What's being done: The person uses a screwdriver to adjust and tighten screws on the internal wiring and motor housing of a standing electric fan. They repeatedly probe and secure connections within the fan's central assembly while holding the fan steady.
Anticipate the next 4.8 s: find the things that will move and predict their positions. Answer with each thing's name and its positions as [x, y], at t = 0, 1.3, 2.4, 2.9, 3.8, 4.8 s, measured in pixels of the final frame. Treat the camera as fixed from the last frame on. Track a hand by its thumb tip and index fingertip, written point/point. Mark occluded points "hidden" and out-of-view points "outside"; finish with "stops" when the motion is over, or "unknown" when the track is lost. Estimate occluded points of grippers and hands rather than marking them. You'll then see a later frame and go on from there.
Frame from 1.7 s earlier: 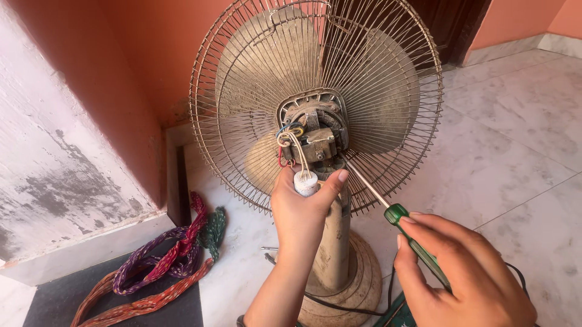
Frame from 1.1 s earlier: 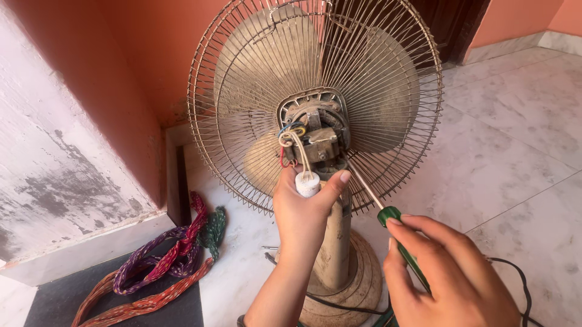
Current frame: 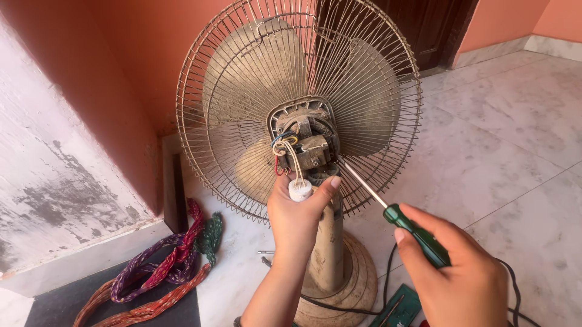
green-handled screwdriver: [393, 213] [373, 216] [367, 207] [372, 196] [376, 208] [362, 198]
left hand: [336, 178]/[316, 170] [321, 181]/[306, 172] [325, 180]/[308, 174] [325, 173]/[308, 174] [323, 175]/[306, 173] [316, 160]/[303, 157]
right hand: [399, 235]/[406, 209] [379, 234]/[387, 209] [372, 242]/[362, 203] [372, 201]/[374, 182] [378, 220]/[381, 204] [371, 225]/[372, 197]

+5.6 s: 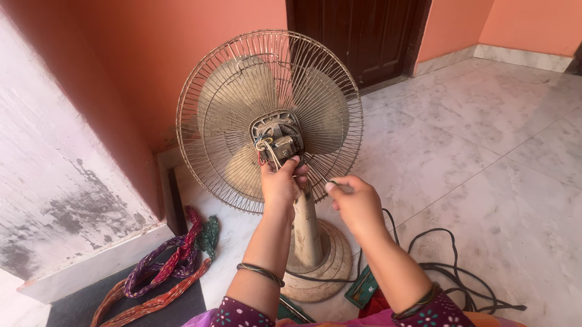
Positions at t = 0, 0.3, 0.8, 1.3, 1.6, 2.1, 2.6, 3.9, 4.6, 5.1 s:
green-handled screwdriver: [333, 184] [327, 197] [332, 190] [326, 190] [328, 194] [328, 190] [328, 179] [339, 177] [342, 206] [319, 218]
left hand: [295, 159]/[287, 157] [295, 162]/[291, 159] [293, 161]/[289, 160] [293, 162]/[286, 162] [292, 163]/[286, 163] [293, 163]/[288, 163] [294, 161]/[290, 160] [294, 161]/[291, 161] [292, 165]/[289, 163] [287, 166]/[284, 171]
right hand: [328, 184]/[332, 185] [330, 189]/[334, 198] [329, 193]/[334, 190] [322, 191]/[328, 183] [325, 195]/[329, 186] [324, 190]/[328, 183] [338, 200]/[332, 177] [334, 183]/[343, 181] [340, 221]/[344, 198] [322, 231]/[330, 212]

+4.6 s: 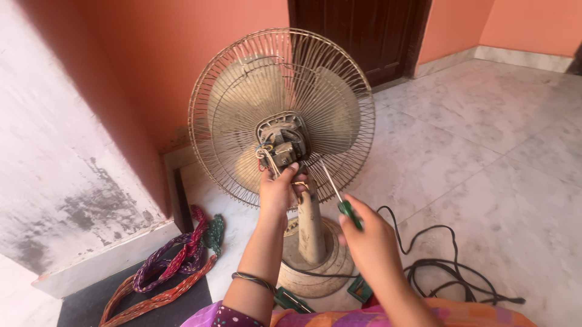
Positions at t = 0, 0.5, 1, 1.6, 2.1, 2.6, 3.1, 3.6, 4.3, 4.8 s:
green-handled screwdriver: [344, 205] [322, 215] [314, 206] [311, 208] [310, 206] [320, 196] [324, 208] [321, 212] [313, 201] [304, 195]
left hand: [295, 166]/[291, 163] [290, 166]/[287, 171] [287, 176]/[286, 177] [286, 179]/[286, 177] [286, 180]/[287, 177] stops
right hand: [342, 219]/[345, 198] [326, 228]/[333, 209] [318, 221]/[319, 200] [315, 224]/[316, 202] [313, 221]/[315, 201] [324, 210]/[331, 197] [328, 217]/[335, 213] [326, 226]/[335, 211] [317, 211]/[325, 198] [299, 209]/[314, 187]

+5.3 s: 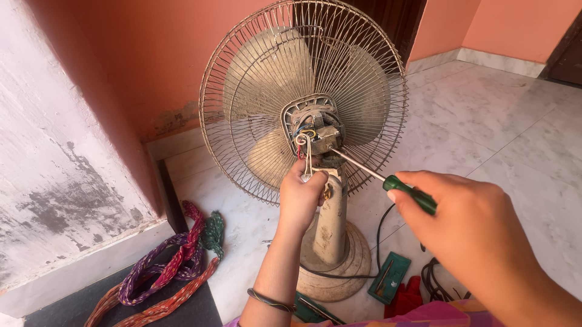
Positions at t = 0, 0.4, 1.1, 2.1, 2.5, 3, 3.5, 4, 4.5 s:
green-handled screwdriver: [389, 183] [385, 194] [390, 190] [388, 200] [391, 196] [386, 194] [386, 189] [392, 188] [385, 199]
right hand: [393, 194]/[400, 178] [399, 194]/[386, 191] [394, 204]/[402, 187] [398, 220]/[402, 198] [398, 213]/[401, 191] [395, 212]/[400, 192] [399, 221]/[404, 194] [403, 199]/[409, 191] [399, 214]/[397, 206]

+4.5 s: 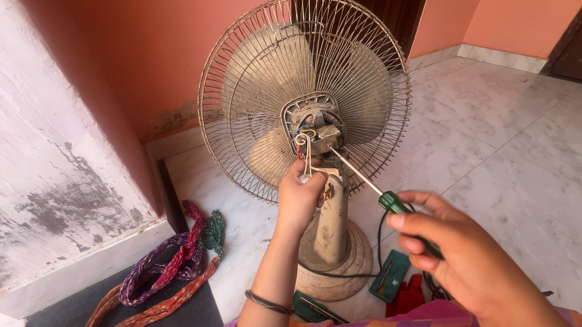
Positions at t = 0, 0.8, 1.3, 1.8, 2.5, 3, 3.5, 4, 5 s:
green-handled screwdriver: [387, 200] [385, 197] [395, 200] [393, 197] [377, 203] [386, 187] [392, 197] [386, 206] [389, 199]
right hand: [402, 214]/[400, 207] [397, 196]/[388, 200] [404, 223]/[409, 205] [405, 224]/[405, 199] [384, 229]/[383, 204] [395, 197]/[401, 181] [416, 201]/[399, 196] [405, 214]/[396, 203] [398, 211]/[400, 199]

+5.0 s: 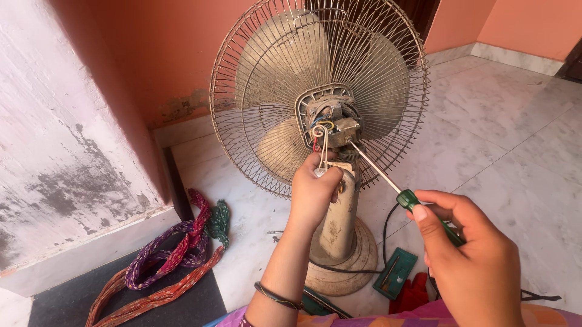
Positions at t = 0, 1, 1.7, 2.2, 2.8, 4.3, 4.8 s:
right hand: [416, 210]/[417, 198] [426, 206]/[411, 207] [431, 211]/[427, 198] [430, 210]/[425, 197] [421, 207]/[423, 196] [413, 209]/[418, 190] [411, 210]/[419, 192]

